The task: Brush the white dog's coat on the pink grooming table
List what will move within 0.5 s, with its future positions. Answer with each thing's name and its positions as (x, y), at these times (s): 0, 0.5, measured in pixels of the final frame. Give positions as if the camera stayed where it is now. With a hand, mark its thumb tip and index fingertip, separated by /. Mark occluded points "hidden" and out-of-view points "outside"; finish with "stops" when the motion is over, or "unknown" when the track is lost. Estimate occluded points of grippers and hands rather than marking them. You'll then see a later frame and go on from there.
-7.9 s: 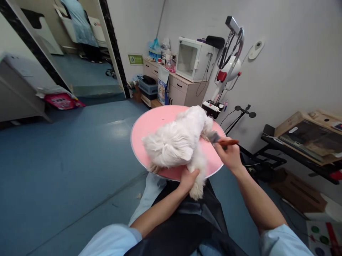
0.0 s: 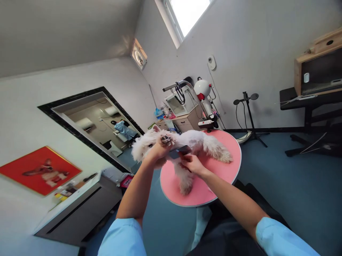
slicker brush with wooden handle: (181, 152) (176, 162)

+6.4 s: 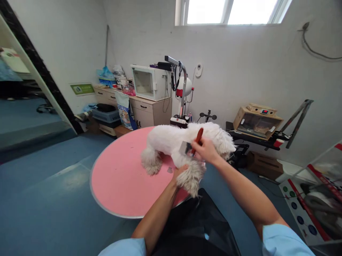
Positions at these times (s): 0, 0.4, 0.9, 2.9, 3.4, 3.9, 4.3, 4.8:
slicker brush with wooden handle: (192, 146) (190, 143) (205, 126) (205, 145) (204, 147) (211, 150) (193, 202) (181, 224)
left hand: (190, 163)/(191, 166) (194, 172)/(188, 164) (192, 174)/(187, 167) (183, 183)/(181, 186) (190, 180)/(187, 176) (185, 175)/(184, 181) (191, 179)/(186, 179) (183, 167)/(185, 170)
right hand: (195, 142)/(196, 144) (186, 144)/(188, 146) (197, 133)/(198, 138) (201, 146)/(202, 149) (202, 148)/(203, 152) (211, 148)/(212, 153) (188, 194)/(185, 189) (177, 245)/(180, 242)

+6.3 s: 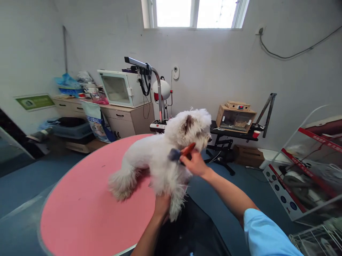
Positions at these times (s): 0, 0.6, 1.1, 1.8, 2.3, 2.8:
slicker brush with wooden handle: (181, 153) (200, 144) (198, 152) (177, 171) (175, 177) (177, 177)
left hand: (173, 184)/(171, 178) (178, 191)/(177, 183) (178, 192)/(177, 186) (177, 192)/(175, 182) (176, 194)/(175, 186) (176, 192)/(173, 186)
right hand: (180, 162)/(180, 159) (188, 155)/(190, 152) (187, 161)/(189, 159) (179, 164)/(180, 163) (180, 166)/(181, 165) (182, 167)/(183, 167)

